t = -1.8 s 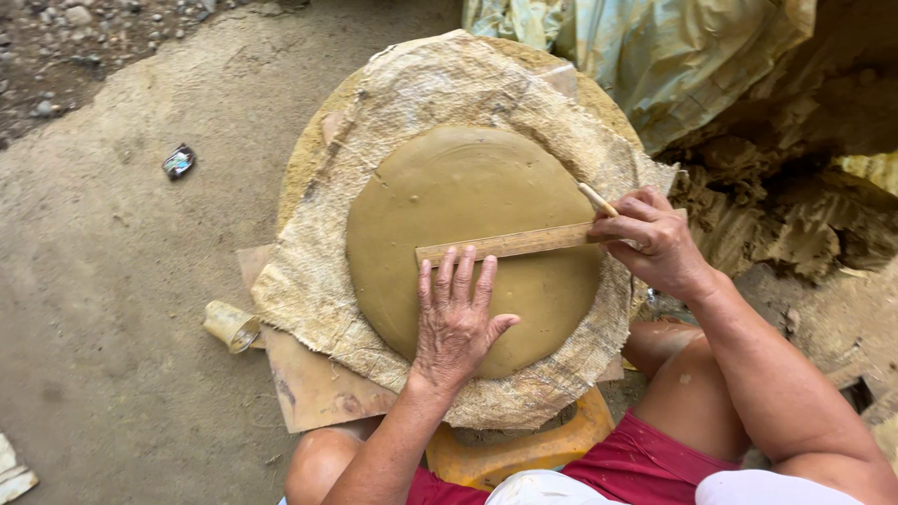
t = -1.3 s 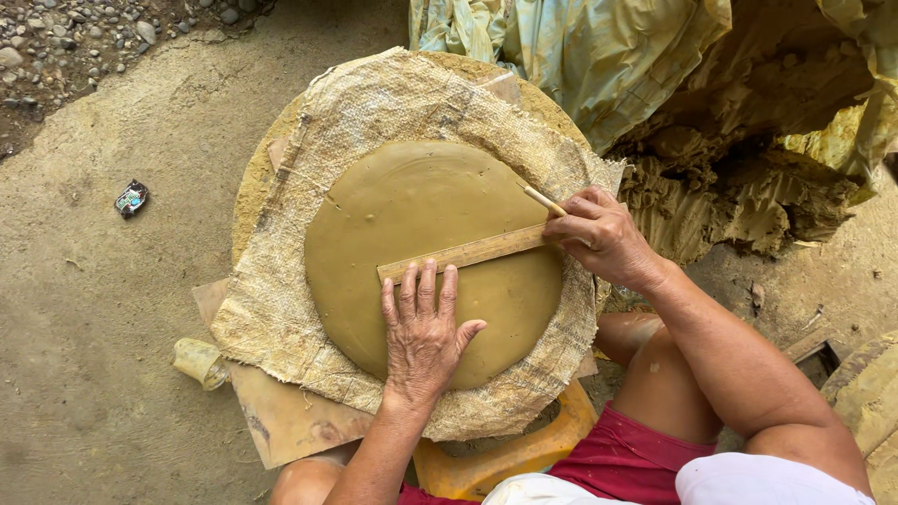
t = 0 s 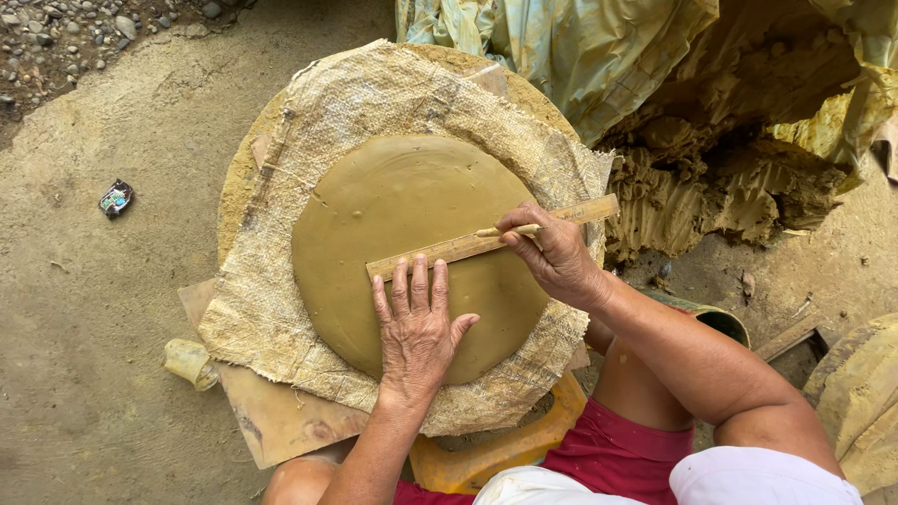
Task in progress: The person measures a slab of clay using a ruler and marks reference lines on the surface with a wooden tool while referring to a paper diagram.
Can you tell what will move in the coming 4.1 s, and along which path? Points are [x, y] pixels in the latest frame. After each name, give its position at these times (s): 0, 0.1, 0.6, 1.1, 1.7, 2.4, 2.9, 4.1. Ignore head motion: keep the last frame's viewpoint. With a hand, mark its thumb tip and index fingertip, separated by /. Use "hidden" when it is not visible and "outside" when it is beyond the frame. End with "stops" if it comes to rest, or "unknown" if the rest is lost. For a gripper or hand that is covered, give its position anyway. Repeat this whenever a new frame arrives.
wooden ruler: [492, 238] [493, 238] [492, 240] [492, 239] [485, 244] [505, 236] [402, 383] [385, 334]
wooden needle tool: [509, 230] [509, 230] [505, 231] [502, 234] [577, 184] [598, 325] [482, 451] [462, 414]
round clay slab on sackcloth: [421, 258] [421, 258] [421, 258] [421, 258] [421, 258] [423, 262] [397, 291] [397, 291]
left hand: [477, 321]/[438, 263] [478, 321]/[439, 262] [477, 322]/[438, 262] [477, 323]/[439, 263] [344, 298]/[299, 264] [263, 318]/[194, 308] [328, 385]/[260, 337] [386, 370]/[323, 301]
right hand: [505, 238]/[503, 227] [504, 237]/[504, 226] [502, 238]/[500, 227] [497, 242]/[495, 231] [571, 231]/[565, 207] [566, 368]/[575, 362] [463, 504]/[470, 501] [460, 450]/[454, 453]

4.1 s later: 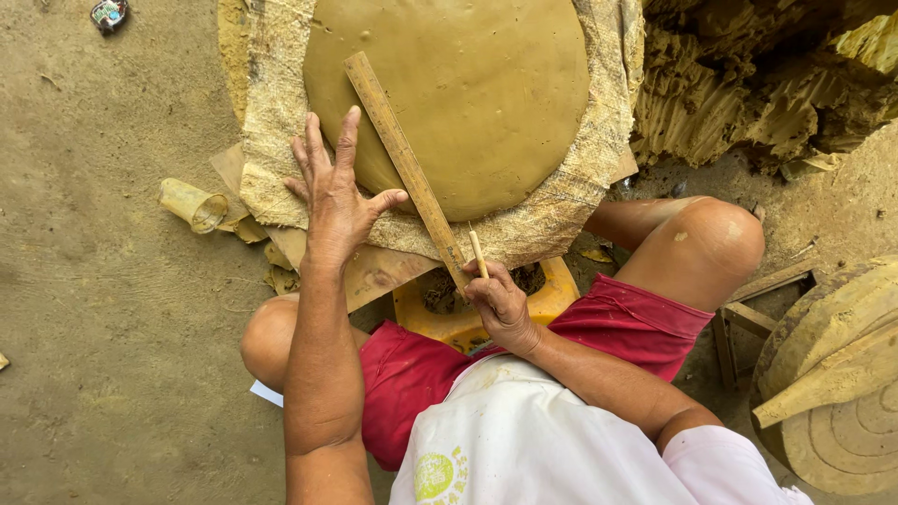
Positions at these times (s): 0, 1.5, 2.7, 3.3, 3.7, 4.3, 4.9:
left hand: [410, 203]/[355, 111] [422, 205]/[373, 132] [422, 215]/[373, 136] unknown

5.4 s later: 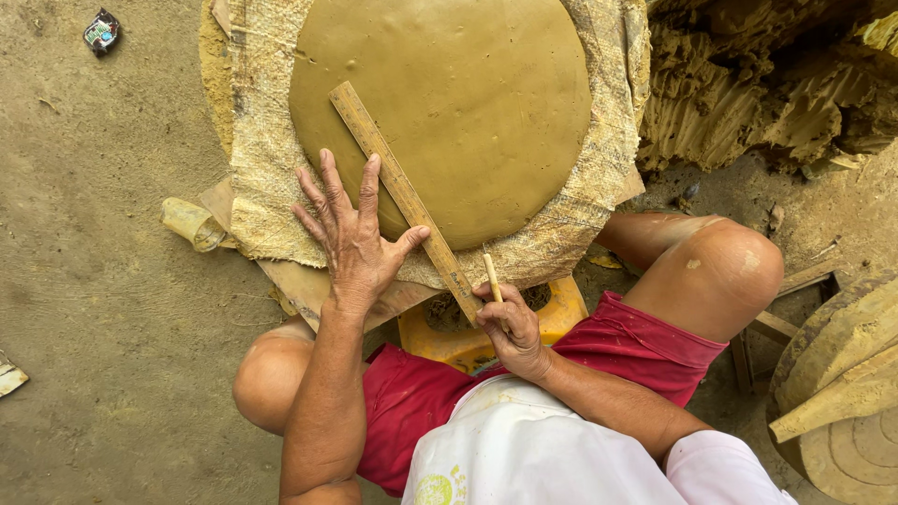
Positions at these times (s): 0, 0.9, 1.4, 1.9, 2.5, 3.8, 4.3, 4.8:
wooden needle tool: [494, 281] [498, 278] [499, 275] [508, 269] [497, 272] [486, 273] stops

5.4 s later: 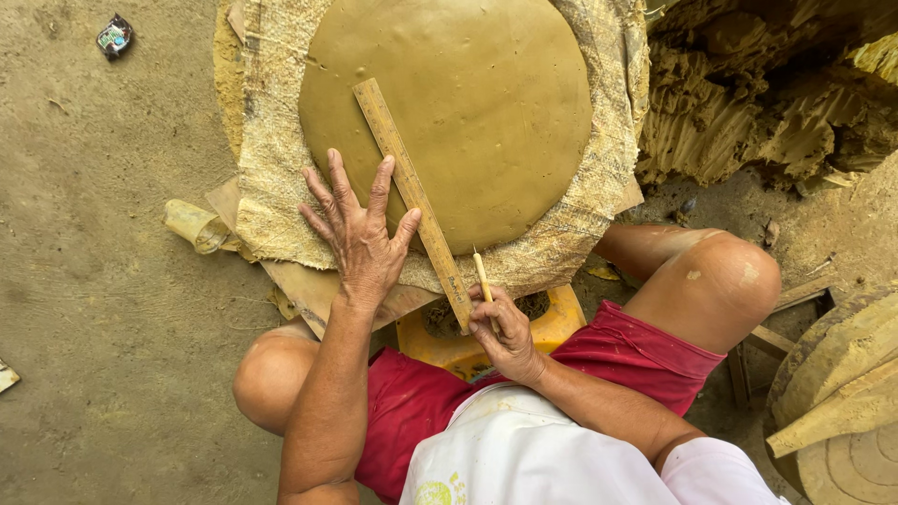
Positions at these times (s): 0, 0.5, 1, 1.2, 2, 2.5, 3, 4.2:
wooden needle tool: [484, 282] [493, 281] [543, 239] [462, 187] [413, 152] [409, 152] [436, 211] [495, 310]
right hand: [470, 321]/[475, 315] [469, 331]/[478, 307] [524, 283]/[522, 266] [468, 239]/[469, 210] [425, 186]/[424, 164] [421, 185]/[418, 164] [444, 246]/[443, 223] [470, 321]/[470, 299]

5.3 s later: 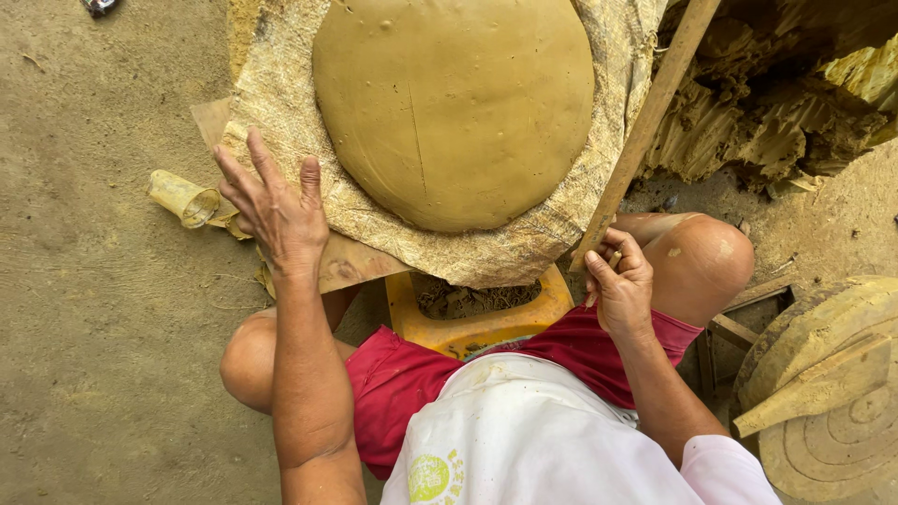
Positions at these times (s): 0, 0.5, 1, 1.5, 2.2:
wooden ruler: [647, 129] [737, 79] [740, 62] [728, 77] [526, 209]
wooden needle tool: [613, 261] [678, 173] [680, 153] [679, 157] hidden
round clay slab on sackcloth: [452, 95] [456, 93] [457, 77] stops
left hand: [310, 160]/[245, 132] [407, 172]/[366, 110] [430, 126]/[391, 75] [353, 152]/[324, 132] [371, 239]/[352, 217]
right hand: [590, 253]/[593, 233] [639, 153]/[661, 148] [642, 134]/[665, 124] [640, 139]/[664, 127] [631, 166]/[621, 162]

